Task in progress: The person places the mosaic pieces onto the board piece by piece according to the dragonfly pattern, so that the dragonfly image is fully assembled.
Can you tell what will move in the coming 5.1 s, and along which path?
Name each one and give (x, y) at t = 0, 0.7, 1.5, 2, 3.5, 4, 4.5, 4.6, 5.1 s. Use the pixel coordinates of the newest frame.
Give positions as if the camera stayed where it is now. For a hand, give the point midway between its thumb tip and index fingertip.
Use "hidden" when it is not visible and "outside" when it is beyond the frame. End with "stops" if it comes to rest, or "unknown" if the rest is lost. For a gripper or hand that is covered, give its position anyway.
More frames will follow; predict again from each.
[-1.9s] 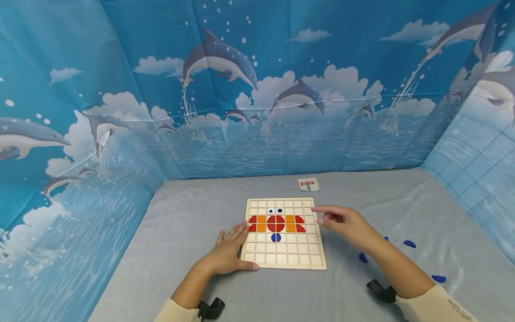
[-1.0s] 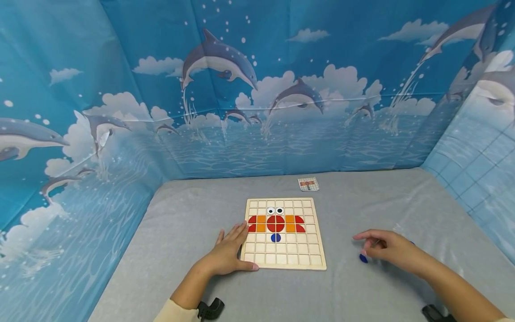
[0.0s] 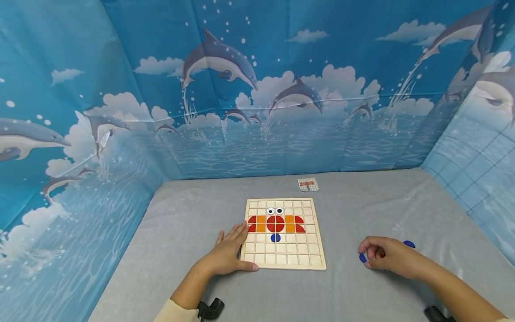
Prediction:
blue semicircle mosaic piece: (363, 258) (331, 246) (291, 244) (275, 250) (271, 248) stops
right hand: (370, 259) (338, 248) (299, 246) (284, 251) (279, 250) (280, 246) (312, 232) (321, 230) (362, 226)

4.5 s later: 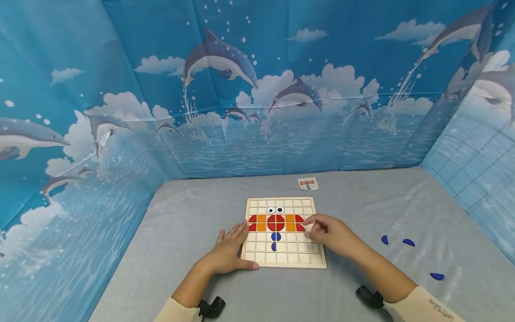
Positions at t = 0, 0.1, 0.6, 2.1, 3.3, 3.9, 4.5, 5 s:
blue semicircle mosaic piece: (385, 240) (385, 240) hidden (385, 237) (332, 236) (310, 238) (288, 243) (279, 246)
right hand: (313, 230) (323, 228) (363, 223) (391, 236) (337, 236) (313, 237) (295, 242) (288, 245)

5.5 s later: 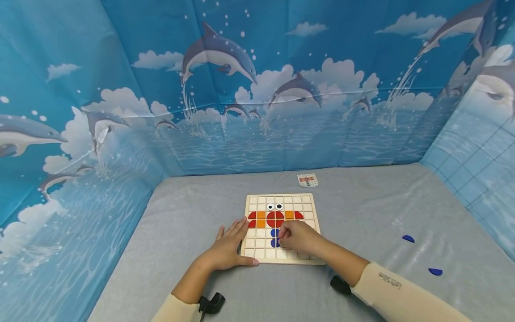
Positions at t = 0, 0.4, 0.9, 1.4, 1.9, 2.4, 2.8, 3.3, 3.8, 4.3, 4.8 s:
right hand: (289, 242) (289, 242) (283, 242) (285, 243) (287, 242) (281, 243) (286, 235) (328, 213) (379, 212) (412, 222) (417, 234)

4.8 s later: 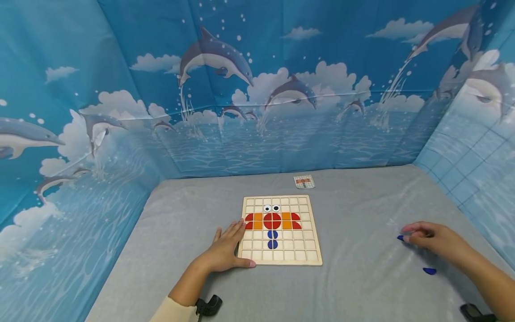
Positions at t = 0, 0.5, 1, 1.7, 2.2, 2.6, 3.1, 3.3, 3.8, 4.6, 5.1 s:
blue semicircle mosaic piece: (402, 238) (401, 238) (389, 231) (323, 236) (286, 242) (269, 249) (270, 253) stops
right hand: (411, 232) (409, 237) (396, 231) (331, 234) (294, 242) (277, 247) (279, 249) (279, 251) (279, 252) (277, 253) (276, 248)

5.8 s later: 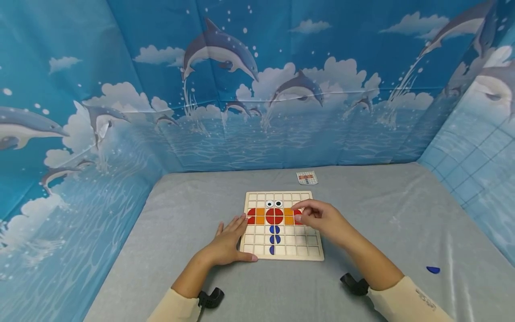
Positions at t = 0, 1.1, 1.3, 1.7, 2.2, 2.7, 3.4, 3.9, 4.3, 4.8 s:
blue semicircle mosaic piece: (433, 269) (433, 269) (433, 269) (433, 269) (431, 273) (423, 262) (347, 244) (309, 243) (293, 245) (282, 250)
right hand: (302, 213) (420, 237) (426, 244) (433, 264) (434, 272) (426, 262) (353, 244) (315, 244) (299, 243) (289, 247)

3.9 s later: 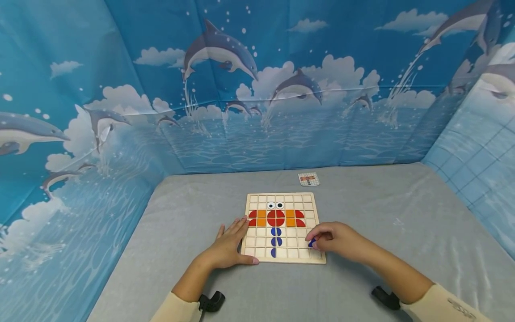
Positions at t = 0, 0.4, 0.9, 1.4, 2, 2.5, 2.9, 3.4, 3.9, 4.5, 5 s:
blue semicircle mosaic piece: (311, 242) (295, 245) (284, 250) (279, 251) stops
right hand: (318, 243) (301, 243) (291, 247) (286, 248) (289, 248) (291, 251) (295, 244) (290, 244) (292, 243) (290, 237) unknown

